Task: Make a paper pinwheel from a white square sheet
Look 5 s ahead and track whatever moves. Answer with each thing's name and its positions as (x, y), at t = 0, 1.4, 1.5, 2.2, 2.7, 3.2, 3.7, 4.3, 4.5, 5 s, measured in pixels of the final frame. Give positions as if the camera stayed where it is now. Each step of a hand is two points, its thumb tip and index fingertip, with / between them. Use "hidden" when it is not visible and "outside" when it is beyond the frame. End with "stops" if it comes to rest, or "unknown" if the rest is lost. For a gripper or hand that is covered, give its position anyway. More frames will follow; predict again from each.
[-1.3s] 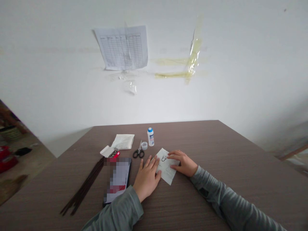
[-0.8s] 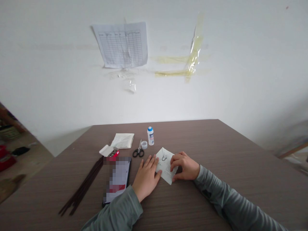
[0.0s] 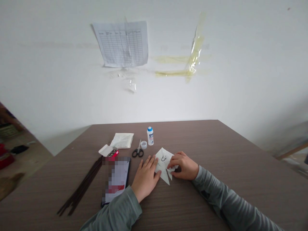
left hand: (155, 170)/(158, 159) (154, 169)/(161, 158) (154, 169)/(162, 158) (155, 169)/(164, 160) (156, 169)/(163, 159) (156, 168)/(163, 157) (156, 168)/(164, 159) (157, 169)/(166, 162) stops
right hand: (170, 173)/(166, 171) (166, 162)/(166, 164) (166, 162)/(166, 164) (167, 164)/(167, 167) (167, 163)/(167, 165) (169, 161)/(166, 164) (169, 163)/(167, 166) stops

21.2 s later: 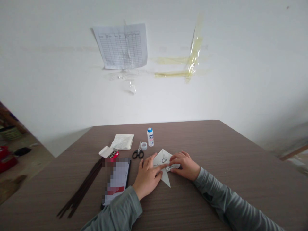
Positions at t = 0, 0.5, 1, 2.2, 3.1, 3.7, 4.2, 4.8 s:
left hand: (158, 172)/(166, 165) (158, 172)/(166, 165) (153, 168)/(158, 156) (159, 173)/(160, 159) (160, 173)/(157, 161) (156, 172)/(155, 160) stops
right hand: (169, 170)/(167, 168) (169, 170)/(167, 168) (168, 168)/(167, 167) (170, 169)/(164, 164) (171, 165)/(168, 163) (169, 151)/(163, 146) (158, 144)/(147, 139) (159, 143)/(146, 139)

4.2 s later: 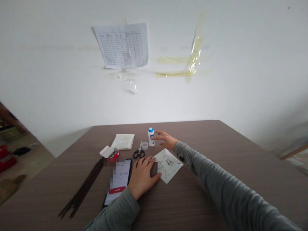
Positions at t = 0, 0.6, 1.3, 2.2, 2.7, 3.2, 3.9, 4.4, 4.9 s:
white glue bottle with blue cap: (151, 137) (154, 136) (169, 140) (178, 145) (171, 152) (170, 153) (179, 145) (180, 147) (177, 142)
right hand: (160, 144)/(149, 139) (161, 143)/(148, 139) (173, 145)/(164, 142) (170, 147)/(174, 149) (165, 155)/(171, 157) (164, 156)/(171, 158) (172, 148)/(174, 148) (174, 149)/(172, 141) (179, 146)/(171, 141)

